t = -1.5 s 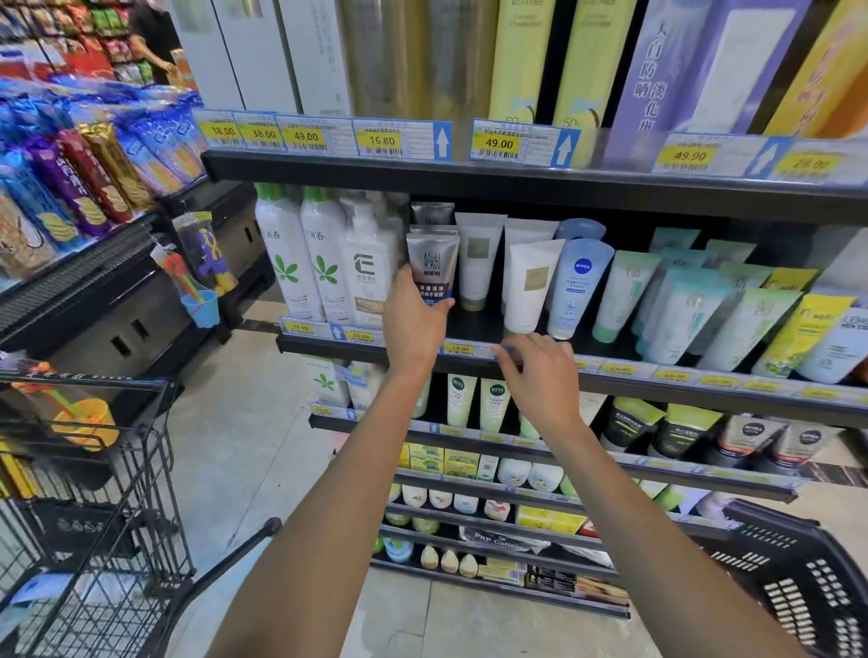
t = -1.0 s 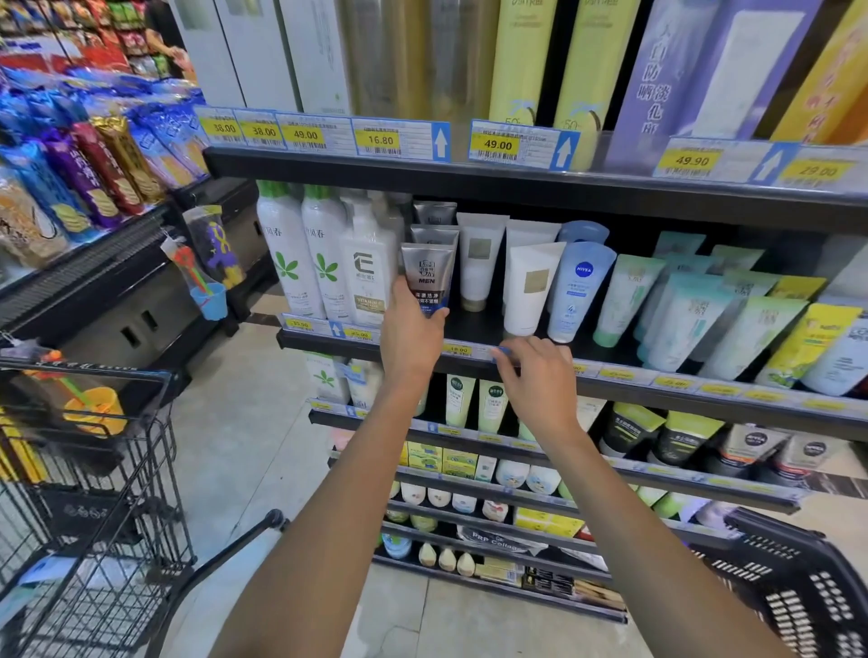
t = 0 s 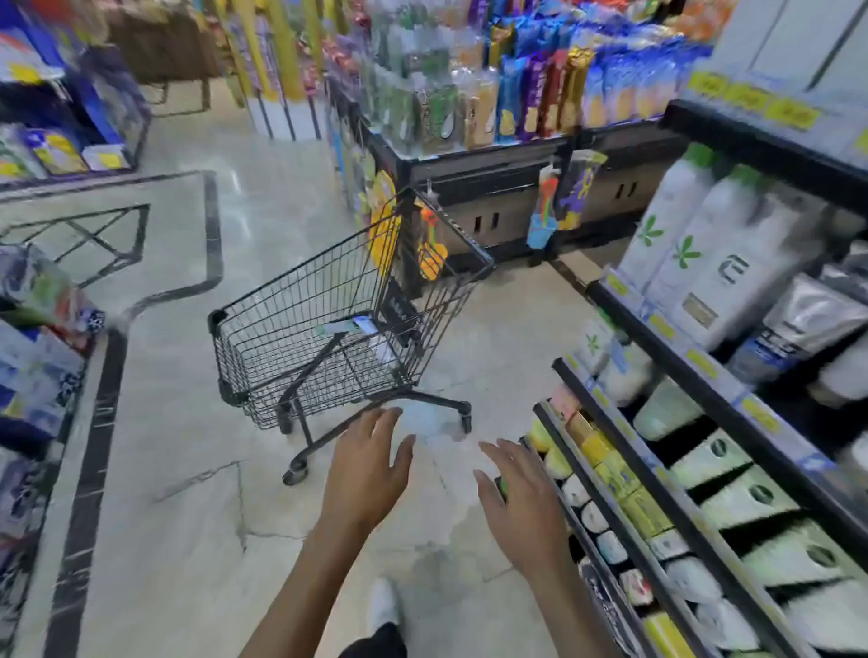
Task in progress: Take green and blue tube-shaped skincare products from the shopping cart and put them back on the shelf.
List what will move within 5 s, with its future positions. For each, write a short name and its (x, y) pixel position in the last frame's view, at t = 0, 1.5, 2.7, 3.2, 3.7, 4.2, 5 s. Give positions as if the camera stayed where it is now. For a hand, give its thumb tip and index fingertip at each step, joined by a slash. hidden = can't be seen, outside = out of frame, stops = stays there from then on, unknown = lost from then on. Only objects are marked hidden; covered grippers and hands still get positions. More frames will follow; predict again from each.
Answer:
mint green skincare tube: (336, 327) (336, 327) (339, 327) (337, 334) (317, 274) (315, 233) (414, 329)
blue Nivea tube: (366, 327) (366, 327) (359, 322) (358, 323) (357, 261) (364, 218) (437, 370)
left hand: (409, 436)/(398, 412) (303, 287)/(296, 283) (325, 336)/(323, 329) (333, 339)/(328, 343) (323, 272)/(315, 278) (316, 236)/(315, 229) (397, 334)/(412, 327)
right hand: (481, 471)/(481, 450) (339, 265)/(341, 262) (362, 328)/(367, 320) (352, 328)/(359, 328) (348, 265)/(356, 268) (351, 227)/(362, 223) (409, 366)/(440, 372)

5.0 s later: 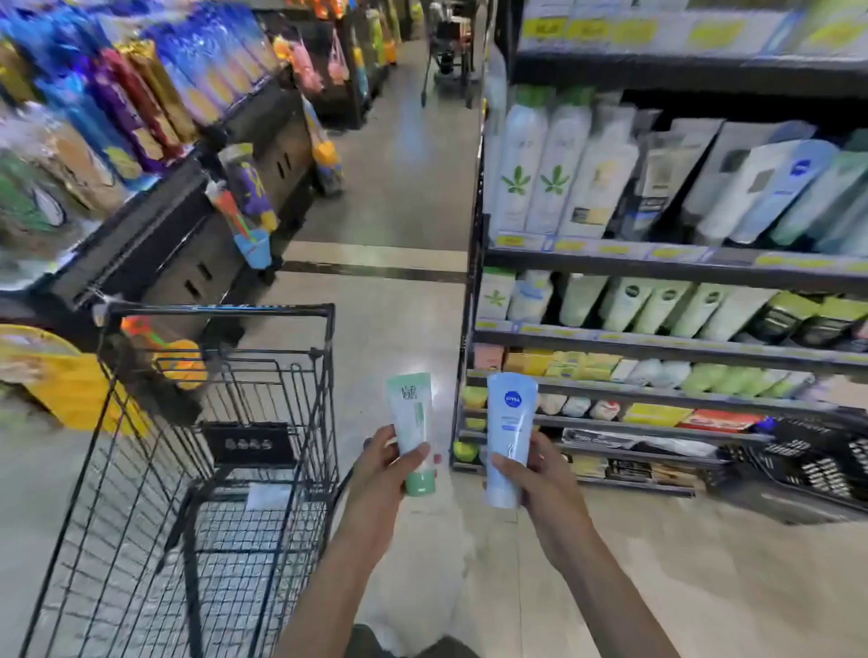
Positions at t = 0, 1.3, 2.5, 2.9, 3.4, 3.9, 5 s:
mint green skincare tube: (412, 431) (765, 353) (777, 321) (767, 329) (772, 327) (839, 307) outside
blue Nivea tube: (509, 437) (843, 366) (829, 187) (811, 198) stops
left hand: (426, 454)/(418, 433) (758, 379)/(744, 353) (773, 343)/(757, 316) (763, 351)/(744, 325) (772, 350)/(747, 324) (841, 340)/(822, 305) outside
right hand: (488, 464)/(501, 436) (806, 385)/(810, 365) (792, 212)/(824, 191) (777, 229)/(806, 210) (777, 236)/(808, 216) outside outside

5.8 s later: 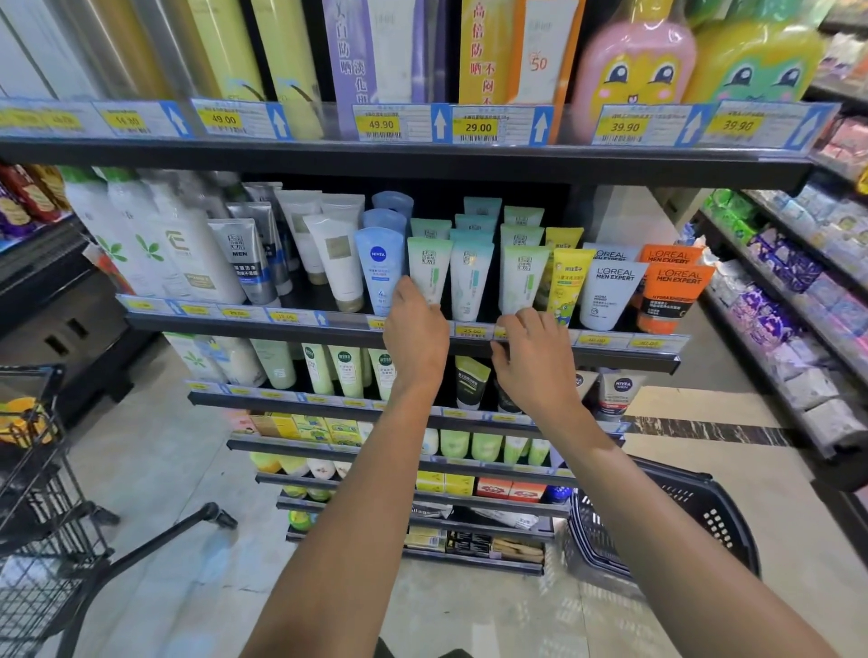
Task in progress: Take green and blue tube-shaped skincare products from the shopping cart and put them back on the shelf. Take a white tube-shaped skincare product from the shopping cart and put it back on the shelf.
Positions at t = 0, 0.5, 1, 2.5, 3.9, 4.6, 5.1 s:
left hand: (428, 305)/(413, 291) (428, 307)/(412, 294) (425, 310)/(407, 291) outside outside (31, 548)/(10, 577) (30, 549)/(9, 578)
right hand: (502, 344)/(507, 331) (500, 345)/(507, 329) (498, 350)/(509, 330) outside outside outside outside

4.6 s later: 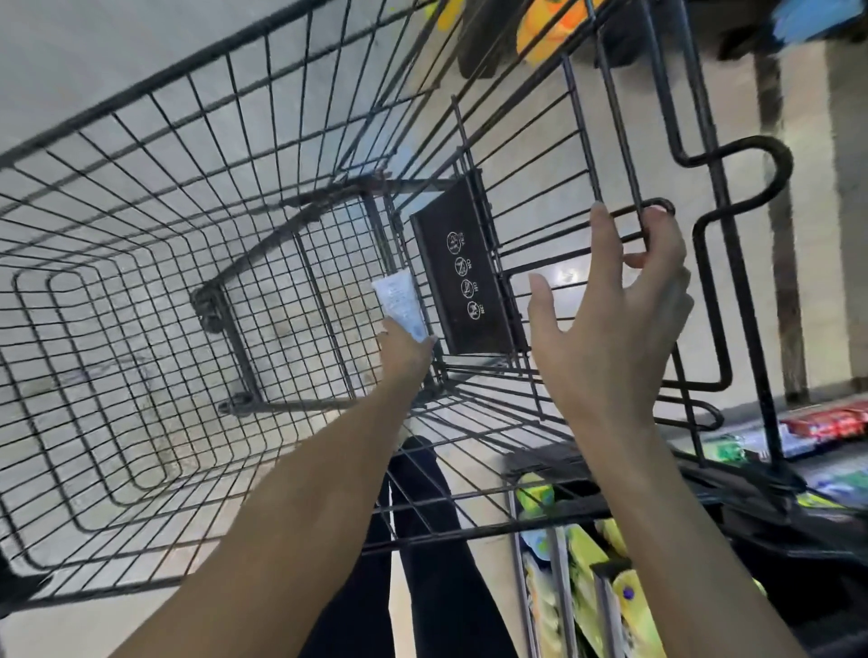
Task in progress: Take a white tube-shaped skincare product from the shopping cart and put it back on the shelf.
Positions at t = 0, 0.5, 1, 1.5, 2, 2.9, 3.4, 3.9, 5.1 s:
white tube with gold cap: (403, 307) (403, 305) (399, 322) (389, 359) outside hidden hidden hidden hidden
left hand: (434, 338)/(395, 324) (433, 332)/(394, 321) (410, 353)/(409, 330) (422, 453)/(398, 359) outside unknown
right hand: (551, 273)/(609, 215) (552, 259)/(605, 203) (556, 275)/(609, 209) (562, 411)/(584, 316) outside unknown

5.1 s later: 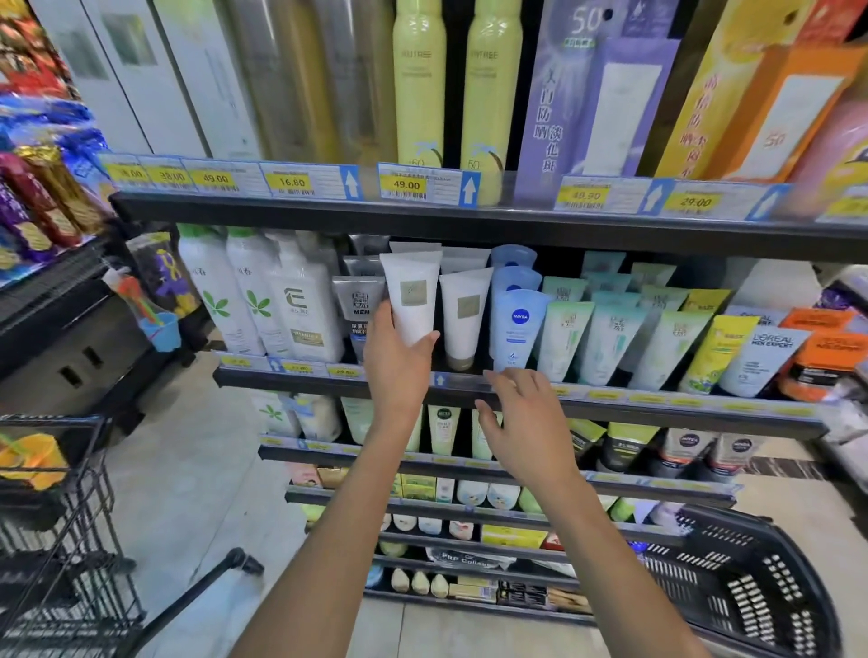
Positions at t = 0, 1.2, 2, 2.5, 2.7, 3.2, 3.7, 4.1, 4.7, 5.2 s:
white tube with gold cap: (412, 298) (409, 320) stops
left hand: (437, 330)/(404, 301) (431, 345)/(401, 334) (370, 373)/(352, 362) (360, 378)/(350, 370) (359, 377)/(351, 370) (360, 376)/(351, 369) (360, 378)/(350, 370) (359, 378)/(349, 370) (362, 403)/(355, 380) (433, 486)/(417, 460)
right hand: (484, 401)/(494, 375) (487, 405)/(494, 379) (451, 359)/(476, 335) (447, 345)/(475, 334) (448, 341)/(472, 335) (439, 345)/(468, 343) (444, 349)/(476, 346) (446, 353)/(478, 346) (469, 415)/(480, 394) (553, 494)/(570, 471)

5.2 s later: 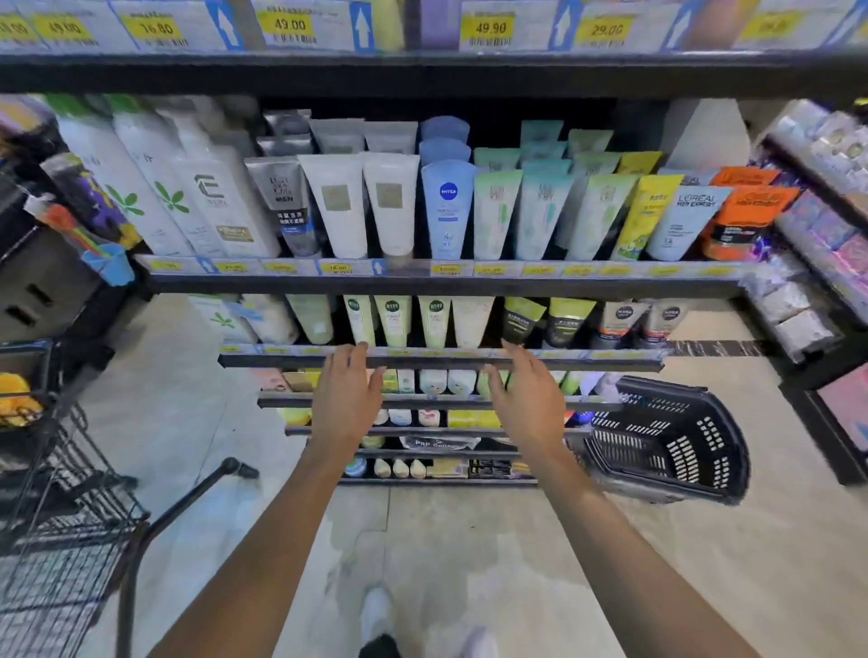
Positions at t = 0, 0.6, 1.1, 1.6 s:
left hand: (380, 369)/(364, 349) (369, 346)/(342, 327) (370, 345)/(354, 327) (376, 338)/(354, 331)
right hand: (490, 366)/(508, 346) (509, 344)/(539, 335) (502, 334)/(538, 326) (505, 330)/(536, 325)

